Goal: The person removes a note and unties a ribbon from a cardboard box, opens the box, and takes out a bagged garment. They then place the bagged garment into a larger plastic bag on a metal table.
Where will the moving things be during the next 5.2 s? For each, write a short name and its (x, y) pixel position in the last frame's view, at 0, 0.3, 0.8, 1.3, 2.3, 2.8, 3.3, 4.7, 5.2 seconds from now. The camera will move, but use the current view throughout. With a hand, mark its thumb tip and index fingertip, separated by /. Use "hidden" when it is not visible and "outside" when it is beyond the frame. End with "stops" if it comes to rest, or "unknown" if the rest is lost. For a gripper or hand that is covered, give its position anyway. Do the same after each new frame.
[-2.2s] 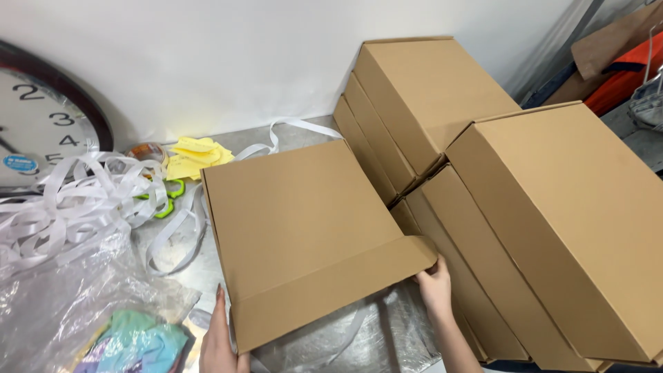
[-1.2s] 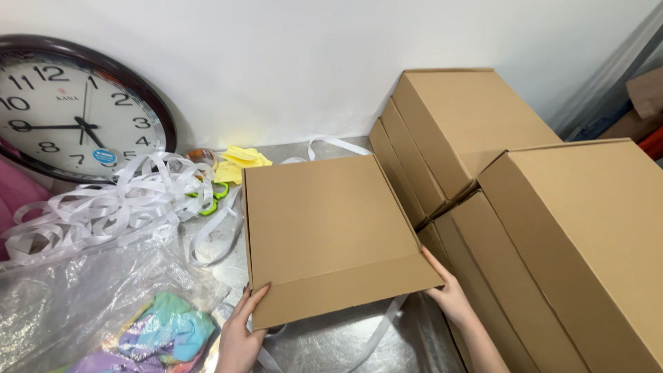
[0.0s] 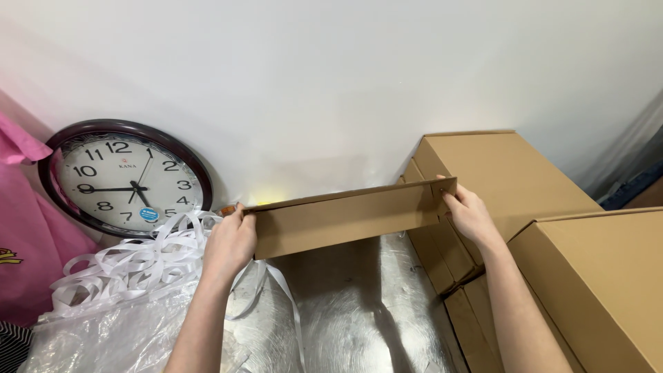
brown cardboard box: (347, 220) (346, 216) (340, 199) (341, 198) (340, 198) (338, 196) (337, 204) (337, 284) (339, 297)
left hand: (250, 216)/(244, 209) (248, 208)/(249, 217) (243, 181)/(249, 204) (248, 180)/(249, 201) (245, 187)/(246, 204) (270, 190)/(255, 192) (274, 210)/(246, 197) (302, 298)/(278, 277) (281, 330)/(271, 323)
right hand: (444, 191)/(437, 187) (445, 183)/(437, 186) (435, 163)/(429, 168) (433, 161)/(429, 168) (436, 170)/(430, 173) (439, 146)/(436, 155) (420, 190)/(438, 156) (361, 274)/(379, 253) (414, 307)/(412, 308)

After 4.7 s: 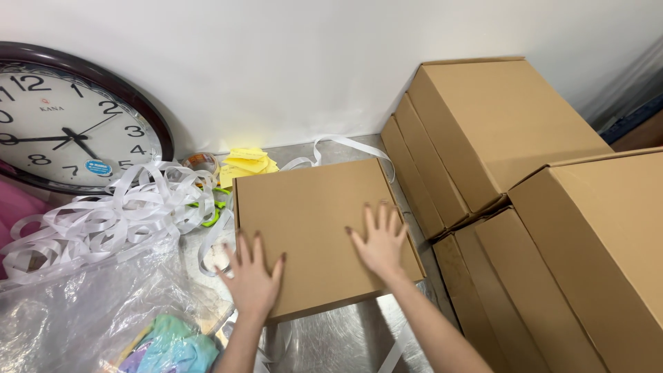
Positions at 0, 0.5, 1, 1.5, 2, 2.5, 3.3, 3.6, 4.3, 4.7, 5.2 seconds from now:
brown cardboard box: (321, 236) (324, 250) (331, 264) (338, 311) outside outside outside outside hidden hidden outside
left hand: (284, 253)/(257, 231) (262, 289)/(251, 280) (227, 327)/(218, 286) outside/(199, 354) outside outside unknown
right hand: (347, 226)/(367, 202) (404, 257)/(401, 256) (448, 270)/(434, 256) (478, 311)/(455, 277) outside/(512, 350) outside unknown

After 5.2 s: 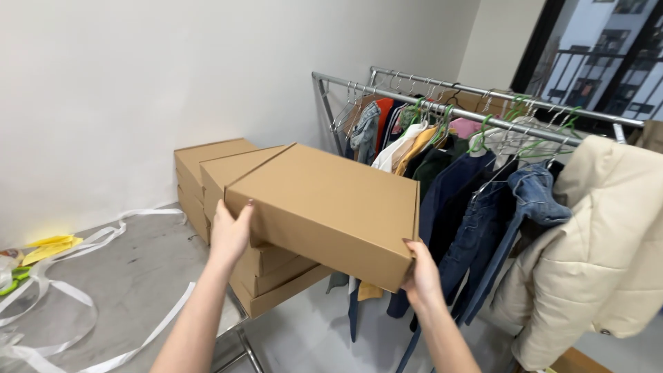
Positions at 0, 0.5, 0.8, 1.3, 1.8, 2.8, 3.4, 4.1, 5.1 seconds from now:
brown cardboard box: (326, 209) (302, 180) (288, 173) (278, 170) (276, 166) (280, 175) (277, 167) stops
left hand: (250, 201)/(222, 200) (269, 184)/(239, 185) (254, 178)/(231, 174) (243, 159)/(223, 161) (234, 162)/(221, 164) (242, 199)/(230, 202) (267, 246)/(238, 234) (273, 256)/(246, 239) (263, 251)/(235, 230)
right hand: (406, 242)/(410, 238) (311, 210)/(339, 208) (336, 206)/(346, 192) (329, 158)/(340, 157) (336, 153)/(337, 154) (352, 165)/(339, 165) (358, 179)/(341, 182) (352, 197)/(340, 202) (351, 191)/(344, 189)

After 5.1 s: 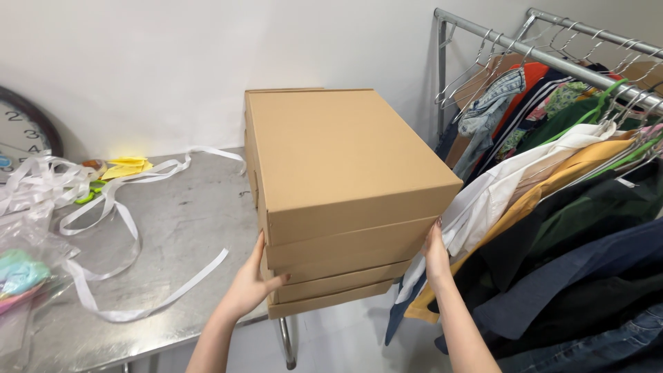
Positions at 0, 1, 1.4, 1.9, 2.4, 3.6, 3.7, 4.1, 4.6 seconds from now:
long white ribbon: (126, 218) (126, 218) (126, 218) (126, 218) (126, 218) (126, 218) (126, 218) (126, 218) (112, 223)
left hand: (285, 276)/(261, 231) outside outside outside outside outside outside outside (18, 310)/outside
right hand: (441, 222)/(430, 208) outside outside outside outside outside outside (34, 334)/(68, 305) (84, 279)/(91, 276)

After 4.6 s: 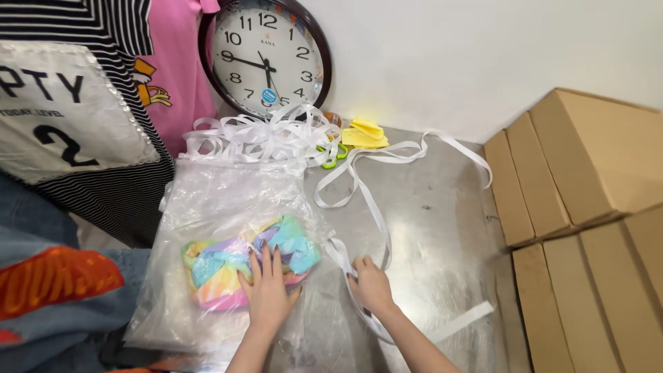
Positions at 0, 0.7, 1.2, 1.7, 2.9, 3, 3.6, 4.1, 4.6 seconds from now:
long white ribbon: (373, 212) (347, 142) (330, 172) (323, 147) (325, 163) stops
pastel tie-dye garment in clear bag: (251, 264) (250, 258) (249, 252) (251, 252) (247, 262) (246, 260) (291, 212) stops
left hand: (301, 289)/(276, 249) (302, 278)/(277, 233) (299, 278)/(274, 229) (303, 279)/(275, 233) (287, 280)/(272, 237) (283, 278)/(272, 240) (280, 270)/(259, 242) (298, 270)/(287, 236) (276, 253)/(277, 231)
right hand: (350, 274)/(356, 272) (358, 98)/(358, 109) (323, 171)/(358, 167) (313, 153)/(321, 157) (279, 208)/(295, 198) (278, 207)/(295, 200) (340, 214)/(339, 212) (351, 216)/(343, 230) (316, 253)/(305, 256)

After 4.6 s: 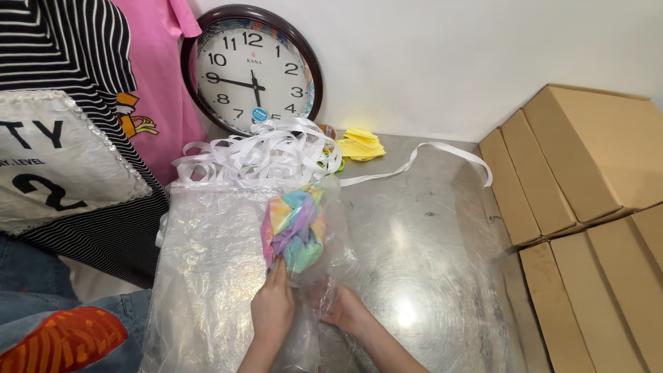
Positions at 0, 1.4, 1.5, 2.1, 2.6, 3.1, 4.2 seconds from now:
pastel tie-dye garment in clear bag: (296, 233) (279, 262) (280, 263) (278, 266) (279, 265) (283, 262) (290, 250)
left hand: (283, 283)/(281, 259) (300, 289)/(293, 260) (299, 285)/(295, 256) (311, 281)/(297, 255) (345, 294)/(336, 265) (368, 295)/(364, 275) (408, 297)/(406, 303)
right hand: (324, 278)/(312, 282) (405, 262)/(406, 277) (409, 268)/(412, 280) (415, 273)/(416, 269) (409, 282)/(413, 267) (411, 279)/(409, 269) (420, 324)/(419, 319)

